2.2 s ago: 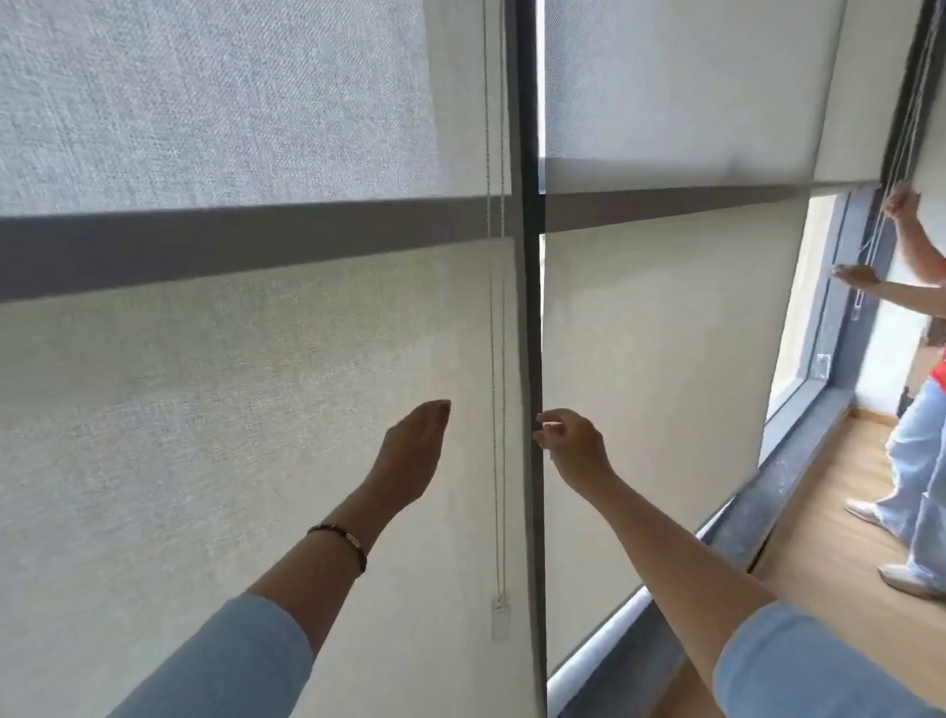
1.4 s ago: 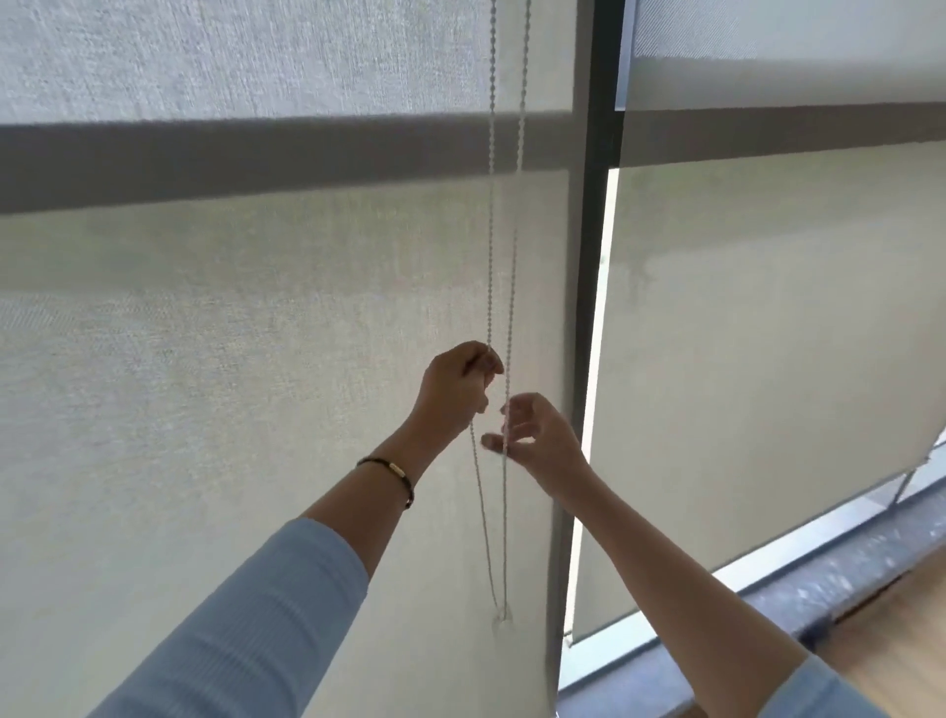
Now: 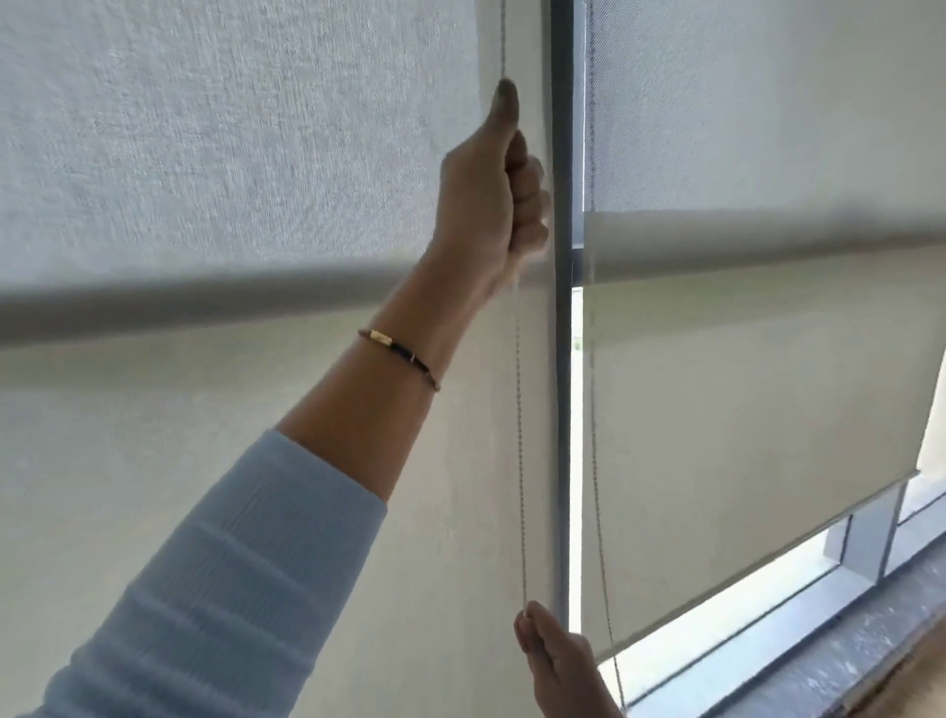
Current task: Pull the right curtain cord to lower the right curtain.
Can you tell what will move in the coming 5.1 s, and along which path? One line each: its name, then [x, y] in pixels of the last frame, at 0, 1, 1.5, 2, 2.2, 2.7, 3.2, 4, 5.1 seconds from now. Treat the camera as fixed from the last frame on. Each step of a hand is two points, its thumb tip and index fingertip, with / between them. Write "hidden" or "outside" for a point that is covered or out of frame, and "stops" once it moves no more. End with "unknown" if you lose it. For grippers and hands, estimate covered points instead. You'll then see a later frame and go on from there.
white beaded cord loop: [519, 355] [502, 358] [512, 328] [517, 227] [520, 251] [502, 323] [470, 336] [492, 345] [468, 335]
grey fabric roller blind: [266, 326] [251, 342] [246, 314] [239, 276] [245, 286] [251, 325] [251, 335] [243, 335] [244, 318]
left hand: [514, 103]/[494, 174] [520, 570]/[496, 622] [451, 376]/[497, 394] [498, 58]/[520, 67] [508, 91]/[527, 95] [498, 377]/[515, 384] [464, 402]/[478, 403] [499, 495]/[519, 509] [461, 301]/[468, 317]
right hand: [528, 621]/[526, 635] [510, 222]/[465, 240] [516, 200]/[501, 243] [517, 241]/[502, 289] [518, 277]/[502, 323] [503, 487]/[498, 519] [506, 237]/[475, 228] [502, 200]/[486, 203] [576, 261]/[526, 280]

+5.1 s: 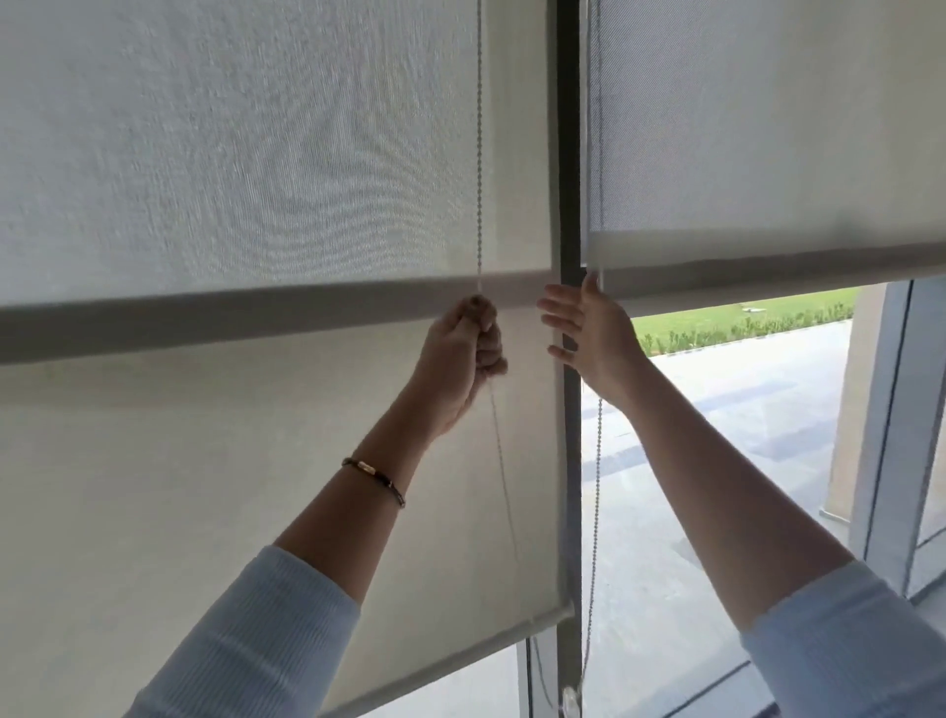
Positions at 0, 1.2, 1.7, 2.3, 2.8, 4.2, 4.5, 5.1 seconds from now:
white beaded cord loop: [486, 348] [537, 321] [506, 332] [526, 335] [519, 336] [467, 381] [472, 383] [482, 374]
grey fabric roller blind: [273, 333] [287, 282] [293, 207] [293, 195] [288, 175] [296, 170] stops
left hand: [479, 316]/[488, 330] [463, 273]/[502, 275] [483, 81]/[518, 119] [490, 79]/[476, 139] [479, 196]/[473, 252] [449, 242]/[436, 293] [454, 242]/[445, 293] [464, 230]/[459, 281]
right hand: [587, 279]/[539, 297] [533, 333]/[523, 347] [514, 555]/[513, 573] [519, 610]/[509, 611] [526, 388]/[509, 358] [565, 331]/[556, 348] [570, 335]/[557, 349] [575, 335]/[561, 354]

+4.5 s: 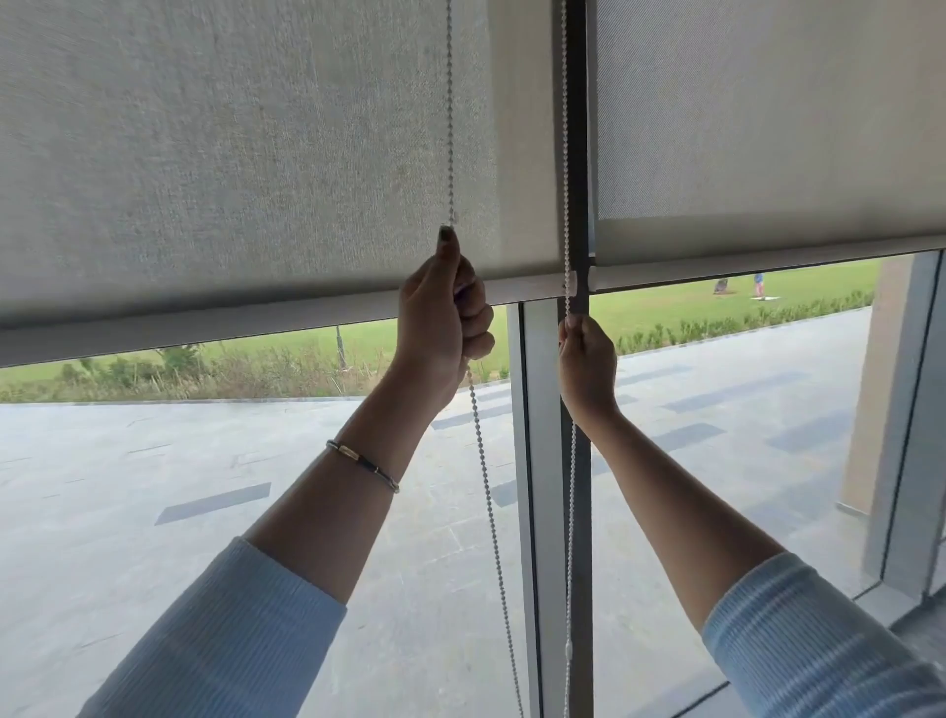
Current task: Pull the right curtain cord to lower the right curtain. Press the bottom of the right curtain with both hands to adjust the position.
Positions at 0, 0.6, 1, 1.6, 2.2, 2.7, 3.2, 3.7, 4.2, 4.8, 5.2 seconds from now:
white beaded cord loop: [471, 385] [482, 375] [484, 375] [523, 343] hidden hidden hidden hidden hidden hidden hidden
grey fabric roller blind: [281, 163] [282, 162] [281, 163] [178, 178] outside outside outside hidden hidden hidden hidden
left hand: [448, 235]/[440, 290] [459, 222]/[454, 277] [467, 226]/[477, 281] [277, 375]/[217, 311] unknown
right hand: [576, 331]/[563, 346] [581, 331]/[567, 351] [582, 333]/[565, 342] [408, 337]/[437, 274] outside unknown

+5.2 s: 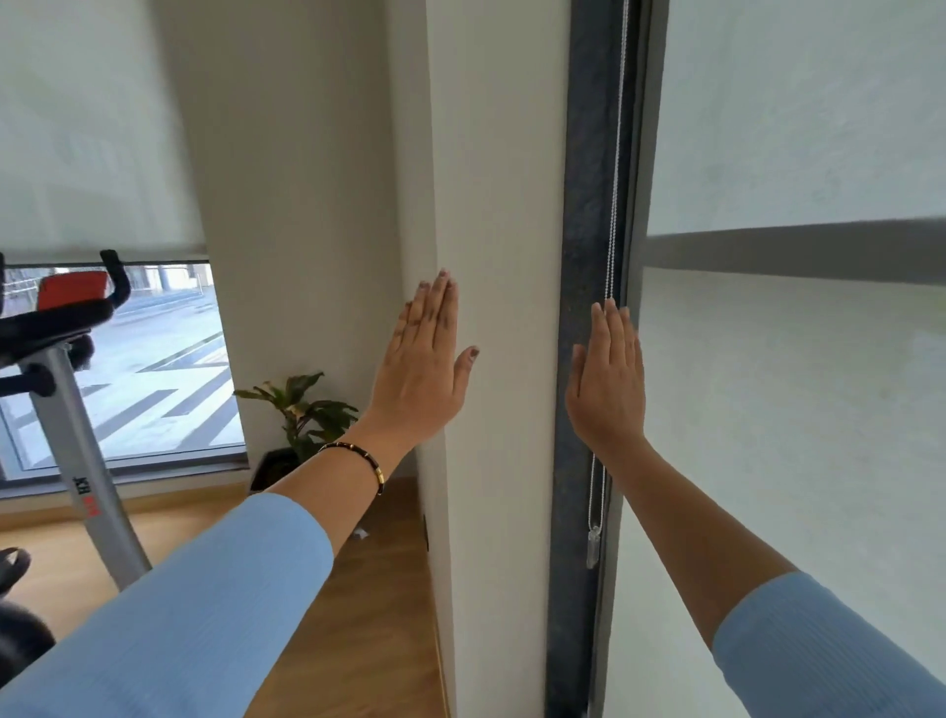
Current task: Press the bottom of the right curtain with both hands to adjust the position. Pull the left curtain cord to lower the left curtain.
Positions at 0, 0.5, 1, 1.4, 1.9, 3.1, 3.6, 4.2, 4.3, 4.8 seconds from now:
white beaded cord loop: [612, 266] [607, 298] [613, 302] [559, 308] [494, 330] [464, 315] [493, 327] [481, 310] [481, 304] [475, 320]
grey fabric roller blind: [791, 355] [791, 355] [791, 355] [791, 355] [545, 362] [517, 345] [527, 351] [468, 322] [465, 321] [479, 331]
left hand: [471, 346]/[445, 285] [525, 321]/[521, 292] [565, 303]/[577, 303] [557, 225]/[560, 241] [484, 231]/[483, 258] [482, 326]/[461, 355] [477, 394]/[454, 421] [461, 203]/[479, 213] [453, 153]/[467, 175] [462, 235]/[450, 272]
right hand: [584, 348]/[602, 313] [586, 373]/[601, 375] [596, 396]/[583, 394] [568, 432]/[538, 425] [501, 447]/[472, 445] [472, 319]/[469, 336] [512, 301]/[534, 298] [482, 302]/[456, 304] [482, 302]/[453, 304] [480, 391]/[468, 409]

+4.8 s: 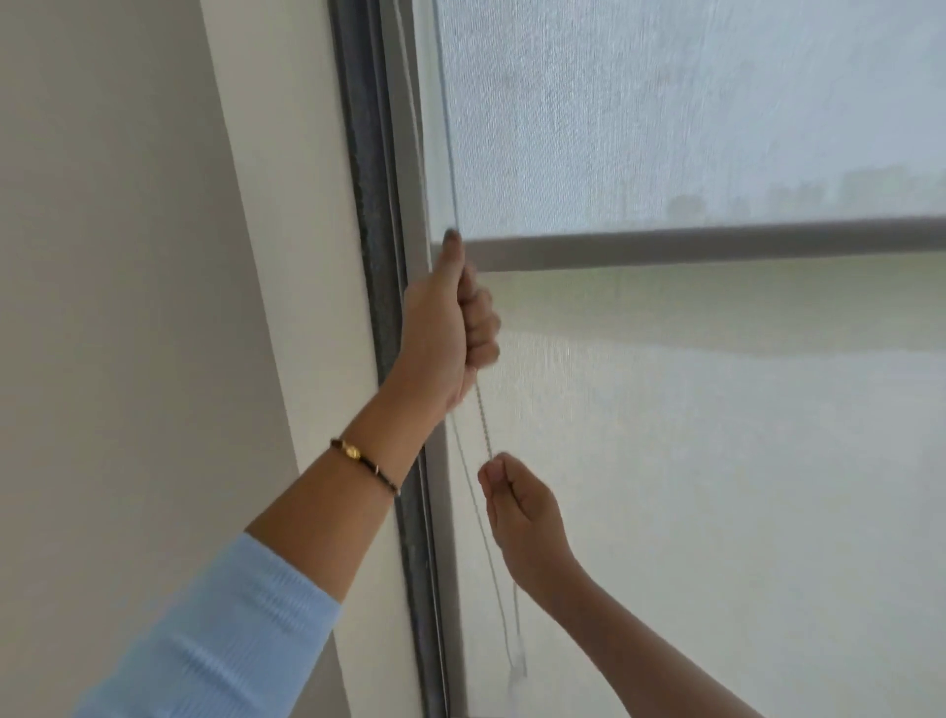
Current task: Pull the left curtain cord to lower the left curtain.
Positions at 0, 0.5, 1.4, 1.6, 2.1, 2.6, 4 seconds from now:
white beaded cord loop: [476, 370] [504, 357] [521, 342] [490, 347] [503, 337] [510, 339] [506, 361]
grey fabric roller blind: [695, 355] [688, 350] [694, 325] [686, 314] [698, 301] [693, 288] [699, 249]
left hand: [453, 234]/[452, 302] [516, 429]/[502, 487] [425, 187]/[488, 211] [456, 94]/[508, 150] [455, 107]/[450, 186] [517, 342]/[515, 409] [489, 258]/[493, 284]
right hand: [493, 470]/[497, 505] [532, 226]/[489, 251] [522, 353]/[529, 423] [500, 463]/[509, 533] [518, 517]/[520, 567] [555, 152]/[494, 190] [531, 397]/[527, 442]

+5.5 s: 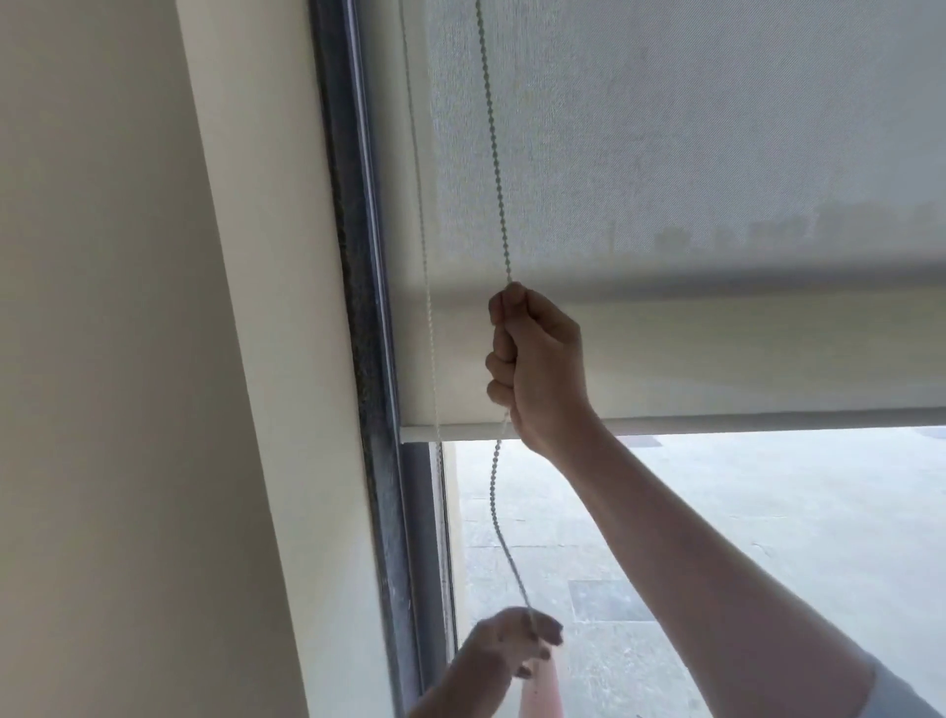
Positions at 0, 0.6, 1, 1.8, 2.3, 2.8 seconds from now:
white beaded cord loop: [508, 348] [498, 354] [485, 347] [449, 333] [493, 342] [486, 349]
grey fabric roller blind: [665, 215] [689, 198] [697, 179] [697, 152] [702, 141] [698, 142]
left hand: [532, 640]/[555, 653] [442, 123]/[505, 161] [456, 153]/[441, 224] [441, 308]/[437, 379] [497, 368]/[478, 438] [489, 373]/[473, 442]
right hand: [503, 294]/[502, 325] [498, 397]/[500, 441] [498, 454]/[504, 503] [559, 463]/[517, 480] [483, 168]/[449, 190] [488, 175]/[472, 211]

